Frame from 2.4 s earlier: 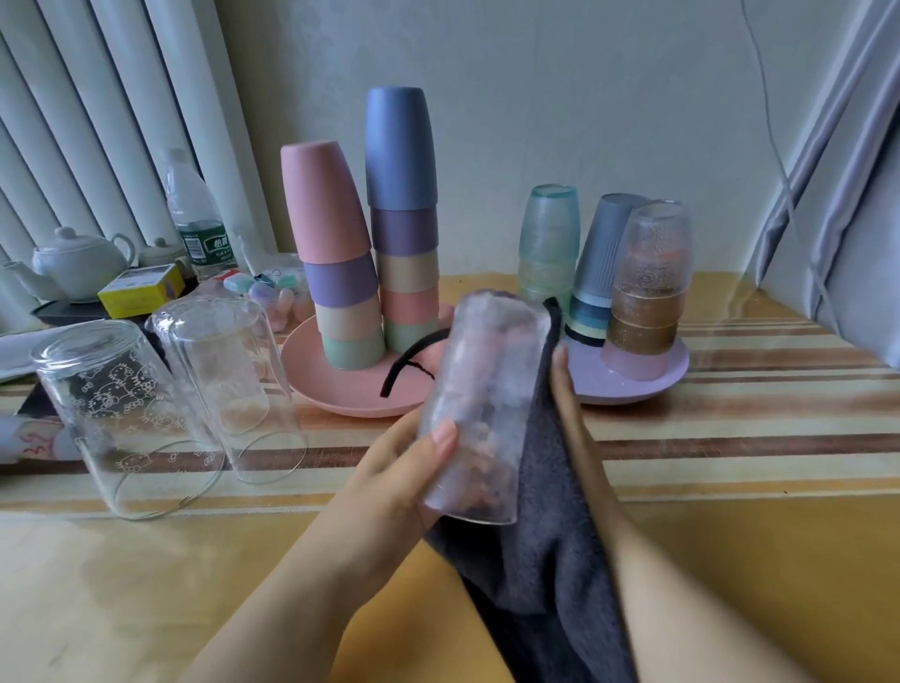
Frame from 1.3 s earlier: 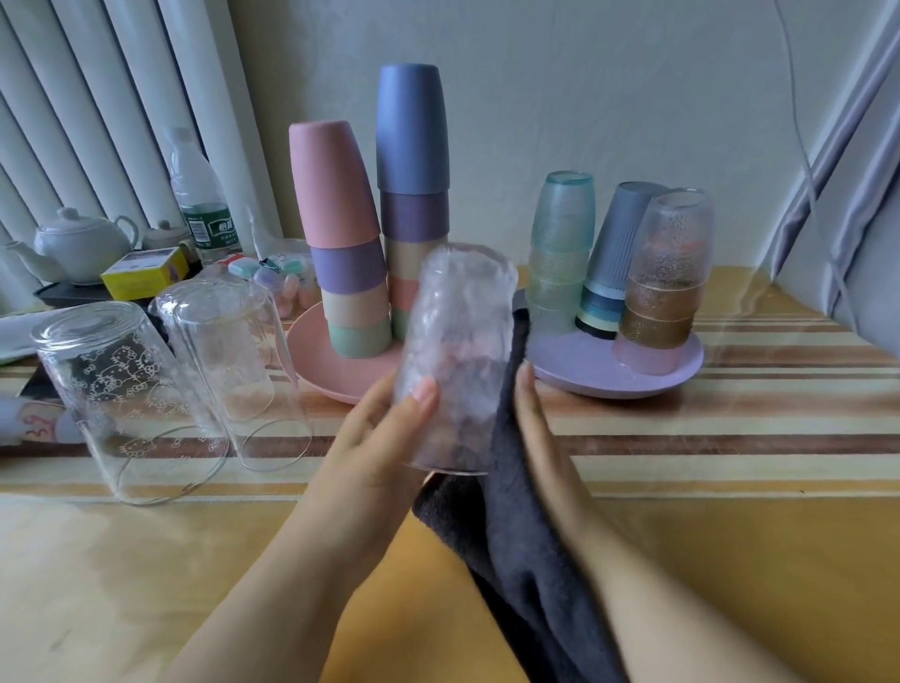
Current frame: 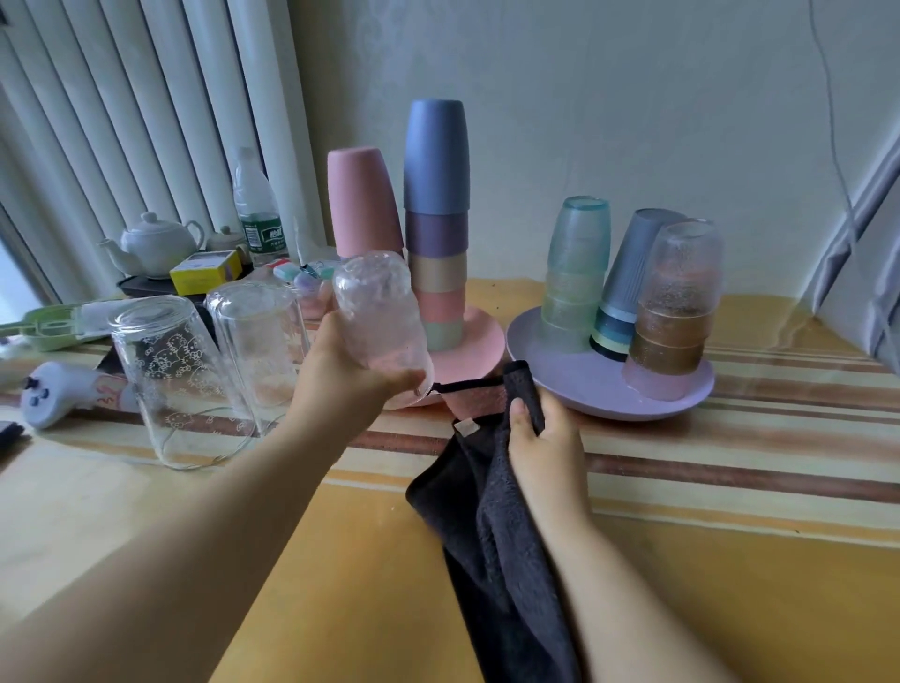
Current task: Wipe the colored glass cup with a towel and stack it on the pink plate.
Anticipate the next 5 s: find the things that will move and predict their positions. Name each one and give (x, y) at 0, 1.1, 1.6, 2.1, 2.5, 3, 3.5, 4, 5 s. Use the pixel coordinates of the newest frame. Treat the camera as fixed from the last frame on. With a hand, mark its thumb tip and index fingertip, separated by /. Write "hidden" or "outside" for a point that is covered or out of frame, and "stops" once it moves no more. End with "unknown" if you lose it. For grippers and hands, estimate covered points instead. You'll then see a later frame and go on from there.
dark gray towel: (492, 528) (481, 511) (500, 550) (480, 531) (504, 512) (506, 512) (506, 492) (482, 483) (496, 491)
tall frosted clear glass: (382, 324) (449, 314) stops
small clear textured glass: (682, 268) (682, 268) (682, 268) (683, 266) (680, 268) (680, 236) (489, 324) (452, 369) (478, 373)
left hand: (423, 373)/(372, 321) (460, 356)/(421, 330) (692, 314)/(630, 276) (711, 307)/(662, 271) (704, 308)/(653, 273) (711, 280)/(656, 249) (522, 365)/(477, 328) (472, 406)/(455, 379) (450, 370)/(470, 374)
right hand: (519, 397)/(514, 378) (529, 399)/(526, 383) (572, 407)/(574, 391) (554, 408)/(561, 403) (586, 399)/(583, 400) (587, 398)/(582, 402) (587, 369)/(585, 375) (506, 364)/(505, 325) (530, 370)/(498, 349)

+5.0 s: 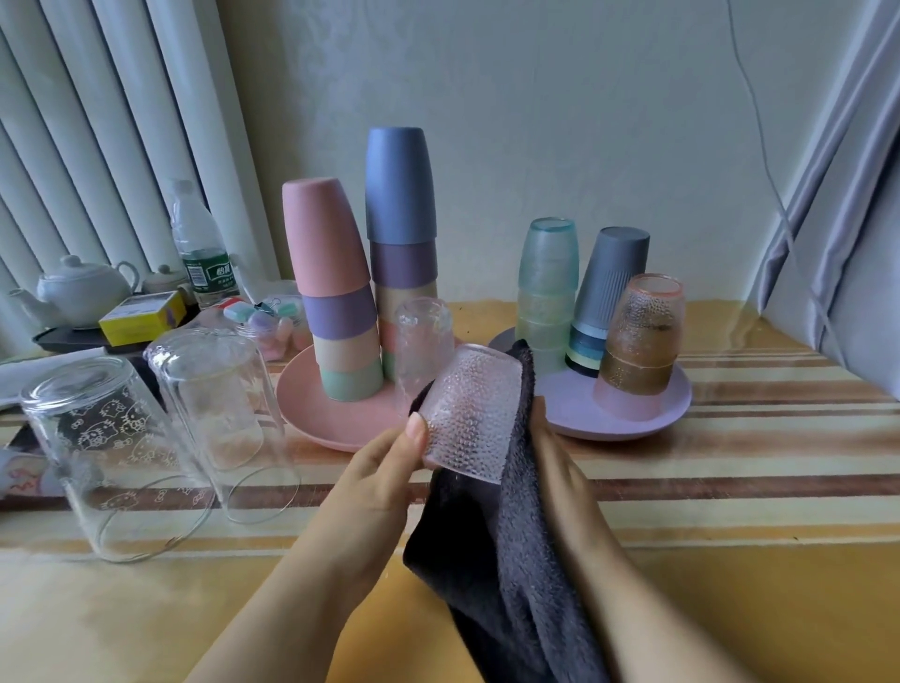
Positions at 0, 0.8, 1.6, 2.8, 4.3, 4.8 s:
dark gray towel: (503, 542) (510, 564) (507, 570) (528, 572) (512, 556) (531, 569)
small clear textured glass: (471, 413) (482, 437) (484, 442) (498, 475) (469, 420) (479, 445)
left hand: (443, 415)/(459, 413) (488, 471)/(505, 460) (499, 475)/(484, 428) (494, 512)/(502, 451) (443, 439)/(457, 415) (485, 471)/(495, 448)
right hand: (524, 403)/(488, 384) (512, 389)/(462, 392) (516, 403)/(489, 387) (529, 386)/(488, 401) (516, 398)/(505, 389) (521, 389)/(486, 384)

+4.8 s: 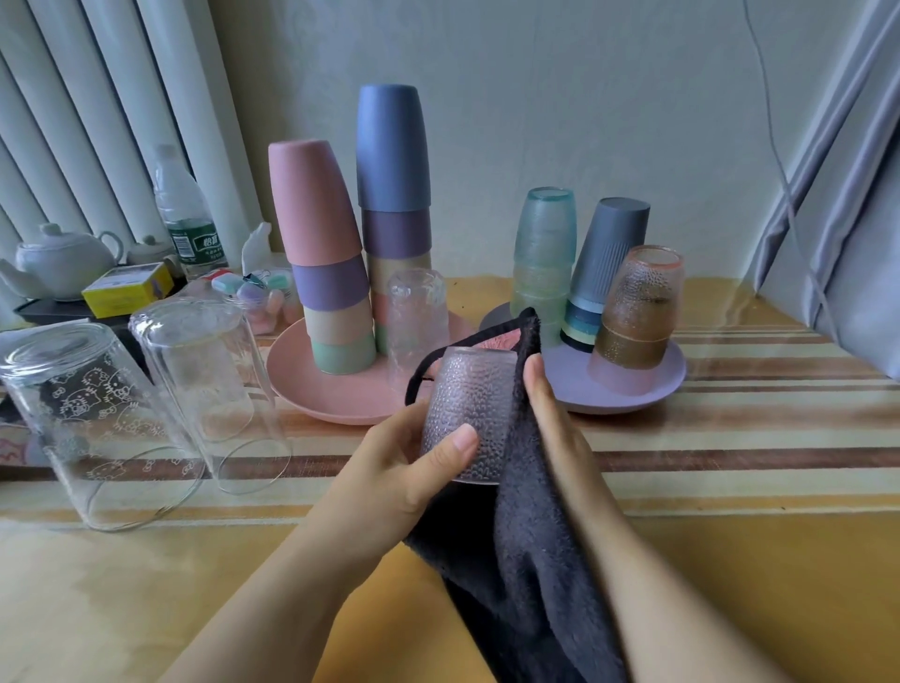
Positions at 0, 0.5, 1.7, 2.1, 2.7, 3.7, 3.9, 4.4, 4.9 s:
dark gray towel: (523, 535) (519, 521) (514, 533) (495, 532) (512, 533) (505, 533) (493, 530) (508, 531) (486, 529)
small clear textured glass: (472, 414) (480, 393) (457, 412) (440, 396) (463, 412) (458, 397) (442, 392) (452, 410) (350, 364)
left hand: (478, 438)/(488, 418) (455, 392)/(452, 394) (436, 397)/(465, 389) (402, 385)/(419, 386) (428, 376)/(437, 396) (423, 376)/(455, 380) (398, 380)/(423, 375) (473, 437)/(466, 410) (391, 387)/(328, 353)
right hand: (516, 358)/(480, 352) (531, 356)/(511, 346) (503, 365)/(456, 363) (476, 386)/(469, 354) (515, 371)/(494, 352) (504, 372)/(461, 371) (487, 374)/(477, 355) (505, 379)/(491, 360) (507, 394)/(497, 410)

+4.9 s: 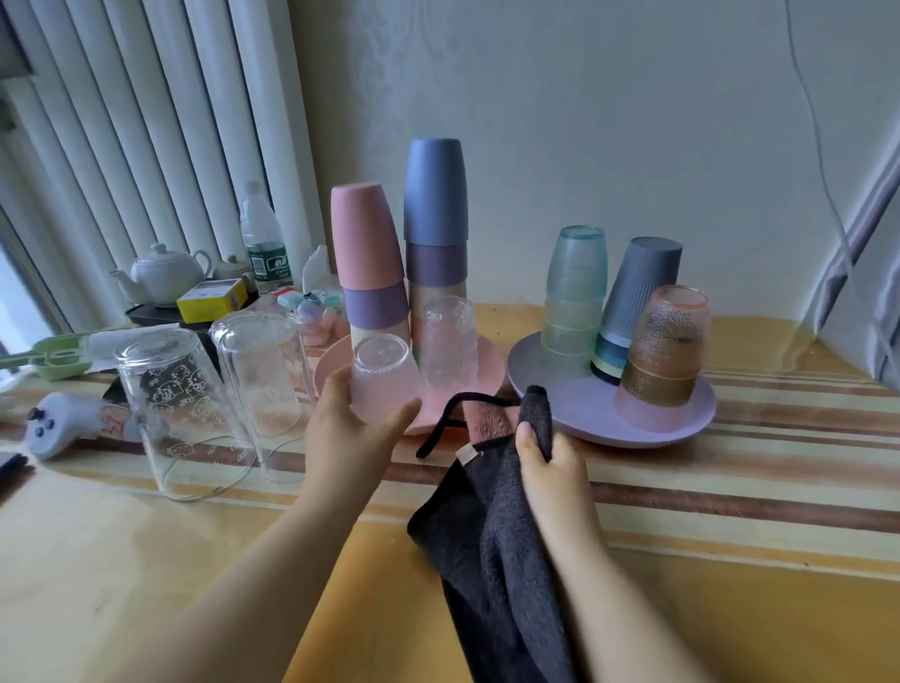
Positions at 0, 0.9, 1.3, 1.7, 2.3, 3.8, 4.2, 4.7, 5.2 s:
dark gray towel: (492, 542) (492, 542) (523, 538) (540, 545) (540, 549) (477, 537) (481, 538) (485, 538) (496, 535)
pink textured glass: (671, 330) (671, 330) (671, 330) (673, 324) (677, 313) (446, 420) (449, 414) (459, 444) (472, 433)
left hand: (417, 401)/(366, 366) (402, 391)/(364, 367) (579, 377)/(574, 359) (709, 366)/(650, 337) (704, 358)/(646, 321) (455, 464)/(472, 438) (436, 438)/(448, 419) (451, 450)/(474, 425) (426, 409)/(427, 434)
right hand: (523, 418)/(513, 432) (533, 417)/(522, 429) (640, 420)/(635, 413) (685, 435)/(677, 431) (682, 432)/(675, 428) (498, 397)/(493, 344) (453, 408)/(453, 382) (512, 388)/(487, 365) (534, 382)/(483, 394)

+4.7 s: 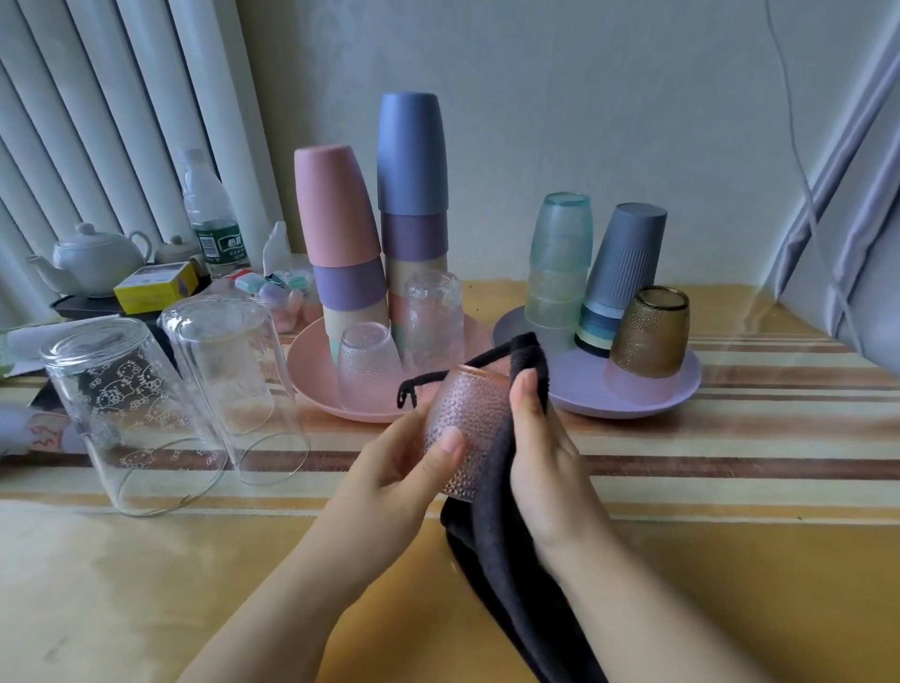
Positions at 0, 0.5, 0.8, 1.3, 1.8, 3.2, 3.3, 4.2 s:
dark gray towel: (503, 528) (510, 522) (499, 530) (518, 530) (503, 531) (509, 528) (524, 530) (522, 527)
pink textured glass: (465, 430) (478, 416) (467, 413) (479, 432) (467, 439) (466, 431) (476, 439) (467, 429)
left hand: (459, 436)/(477, 407) (430, 394)/(425, 420) (490, 449)/(461, 384) (453, 418)/(499, 419) (484, 452)/(482, 410) (480, 444)/(477, 413) (467, 442)/(495, 436) (447, 415)/(478, 416)
right hand: (526, 365)/(487, 343) (546, 357)/(480, 374) (536, 380)/(497, 360) (537, 351)/(434, 385) (533, 374)/(492, 346) (523, 358)/(471, 364) (532, 352)/(462, 374) (521, 372)/(453, 389)

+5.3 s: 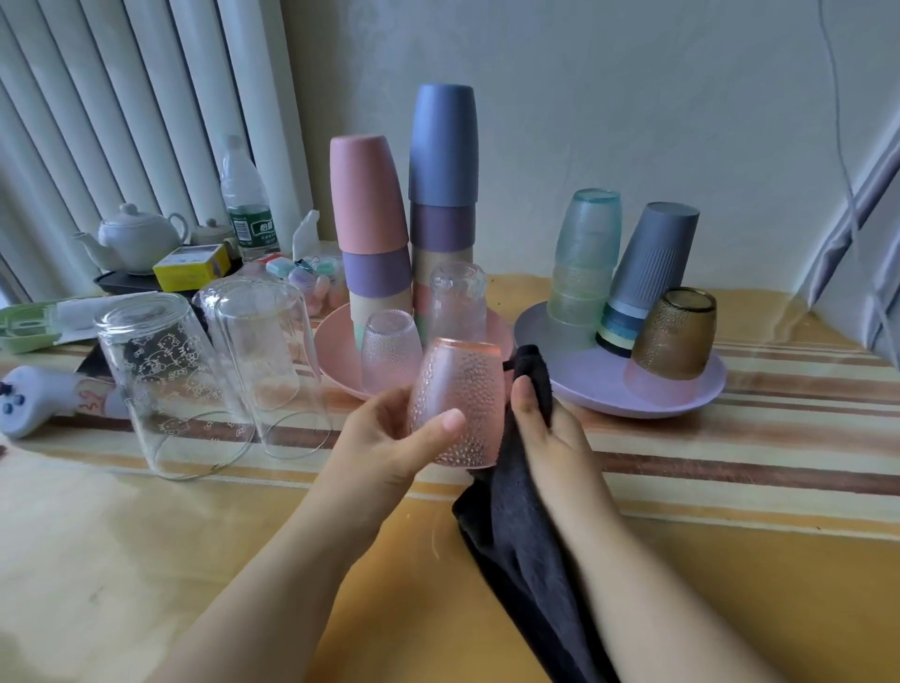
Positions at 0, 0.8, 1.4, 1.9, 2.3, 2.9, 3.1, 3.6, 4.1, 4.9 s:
dark gray towel: (523, 532) (521, 524) (552, 525) (559, 525) (559, 529) (548, 505) (558, 501) (484, 489) (510, 502) (497, 502)
pink textured glass: (458, 403) (391, 290) (393, 318) stops
amber textured glass: (676, 334) (676, 334) (676, 334) (679, 331) (682, 319) (587, 321) (512, 373) (435, 376) (485, 390) (470, 377)
left hand: (466, 425)/(463, 397) (417, 306)/(373, 298) (499, 355)/(498, 337) (701, 363)/(648, 326) (723, 354)/(670, 313) (618, 352)/(555, 318) (528, 393)/(498, 367) (473, 393)/(470, 365) (486, 415)/(491, 380) (501, 416)/(476, 367)
right hand: (512, 375)/(487, 401) (527, 411)/(527, 384) (620, 404)/(619, 368) (682, 431)/(685, 398) (678, 430)/(683, 398) (658, 405)/(670, 381) (632, 379)/(643, 354) (467, 398)/(460, 330) (546, 366)/(513, 324) (523, 376)/(522, 327)

